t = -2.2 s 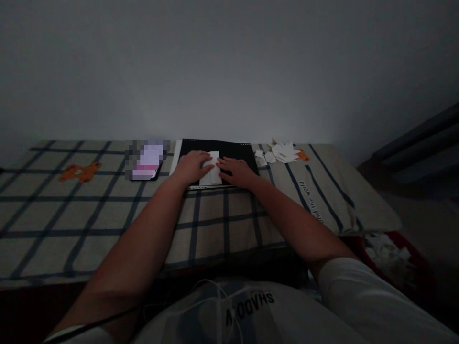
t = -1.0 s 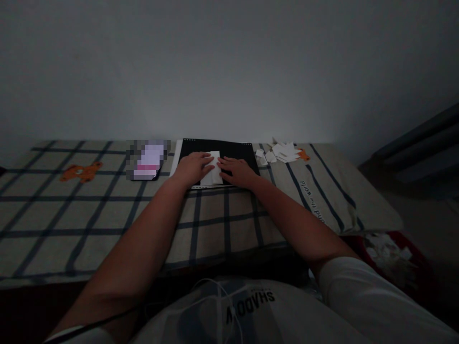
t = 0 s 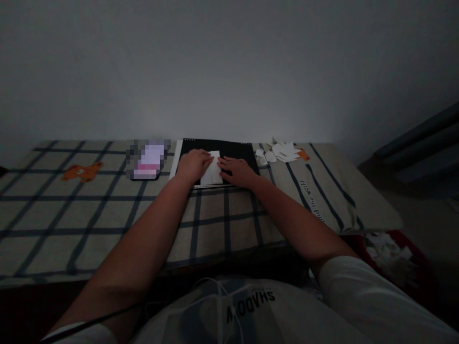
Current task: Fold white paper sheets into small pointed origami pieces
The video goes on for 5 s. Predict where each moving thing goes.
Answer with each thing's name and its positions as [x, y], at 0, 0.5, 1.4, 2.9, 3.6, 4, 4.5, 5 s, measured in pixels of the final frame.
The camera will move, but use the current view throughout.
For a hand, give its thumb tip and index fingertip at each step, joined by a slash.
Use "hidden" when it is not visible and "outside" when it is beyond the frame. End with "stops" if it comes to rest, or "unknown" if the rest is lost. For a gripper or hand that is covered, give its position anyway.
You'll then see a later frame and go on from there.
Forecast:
left hand: [213, 159]/[212, 158] [212, 166]/[215, 158] [212, 172]/[214, 161] [214, 167]/[211, 167] [213, 164]/[211, 161] [213, 164]/[211, 157] [212, 160]/[211, 156] [213, 158]/[210, 154]

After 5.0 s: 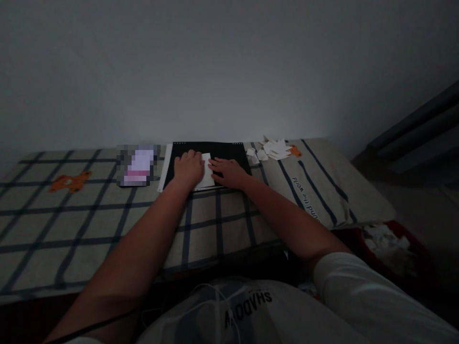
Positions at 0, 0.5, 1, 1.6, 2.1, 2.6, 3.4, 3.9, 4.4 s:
white paper sheet: [205, 171] [203, 171] [203, 170] [207, 169] [208, 169] [206, 168] [213, 151] [211, 150] [202, 153]
left hand: [204, 160]/[202, 156] [203, 164]/[202, 158] [207, 182]/[204, 161] [213, 172]/[207, 162] [208, 170]/[205, 164] unknown
right hand: [212, 176]/[206, 167] [212, 176]/[206, 168] [213, 177]/[206, 167] [218, 173]/[211, 170] [215, 188]/[209, 173] [216, 181]/[212, 180] [227, 154]/[229, 151] [227, 152]/[231, 151] [222, 161]/[217, 154]

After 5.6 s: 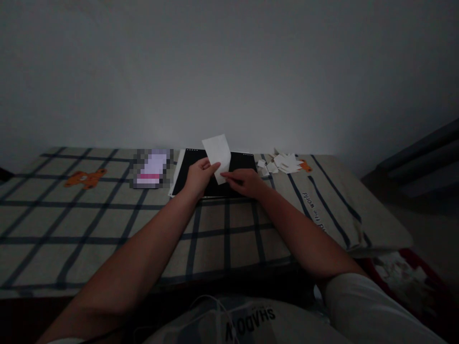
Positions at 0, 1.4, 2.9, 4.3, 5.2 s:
white paper sheet: [219, 158] [234, 178] [232, 181] [232, 185] [233, 186]
left hand: [222, 164]/[219, 160] [235, 175]/[237, 180] [233, 172]/[229, 171] stops
right hand: [229, 180]/[220, 177] [231, 165]/[232, 161] [232, 166]/[234, 172] stops

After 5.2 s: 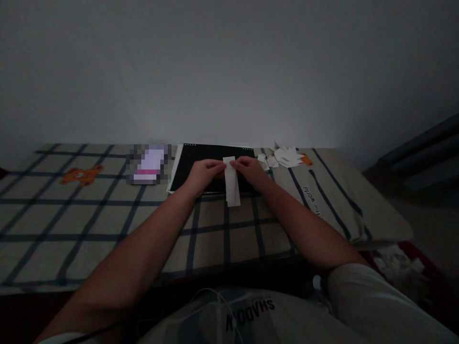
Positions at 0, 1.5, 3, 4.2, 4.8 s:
white paper sheet: [232, 181] [231, 177] [228, 162] [228, 158] [229, 153]
right hand: [230, 162]/[234, 170] [237, 155]/[240, 165] [230, 162]/[231, 168] stops

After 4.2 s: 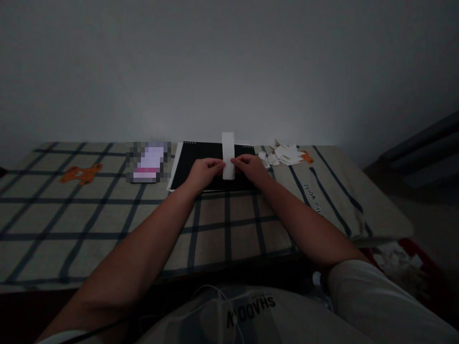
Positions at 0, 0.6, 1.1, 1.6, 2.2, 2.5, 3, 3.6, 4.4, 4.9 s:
white paper sheet: [228, 156] [230, 151] [230, 150] [229, 147] [226, 144] [224, 143] [229, 149] [228, 157] [226, 157] [225, 162]
left hand: [226, 164]/[226, 166] [226, 164]/[225, 166] [226, 164]/[225, 166] [226, 164]/[224, 165] [225, 162]/[224, 164] [224, 160]/[223, 164] [225, 164]/[222, 168] [232, 164]/[229, 162] [228, 163]/[220, 162] [225, 168]/[218, 152]
right hand: [230, 160]/[232, 166] [230, 160]/[229, 164] [230, 160]/[231, 165] [230, 161]/[231, 166] [229, 162]/[230, 166] [228, 164]/[227, 163] [231, 159]/[230, 161] [229, 162]/[226, 157] [231, 159]/[235, 162] [232, 160]/[235, 168]

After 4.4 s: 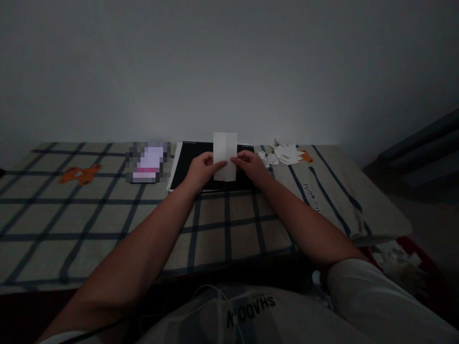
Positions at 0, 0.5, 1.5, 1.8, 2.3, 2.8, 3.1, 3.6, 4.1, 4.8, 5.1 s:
white paper sheet: [225, 157] [225, 162] [226, 171] stops
left hand: [227, 163]/[220, 162] [225, 168]/[217, 152] [225, 173]/[229, 171] [227, 175]/[230, 168] stops
right hand: [230, 159]/[235, 162] [231, 159]/[235, 167] [233, 170]/[233, 168] [231, 171]/[228, 164] [231, 171]/[227, 164] [235, 167]/[232, 169] [236, 165]/[233, 167] [238, 160]/[235, 162] [239, 157]/[237, 162] [236, 170]/[235, 172] [235, 176]/[234, 179]

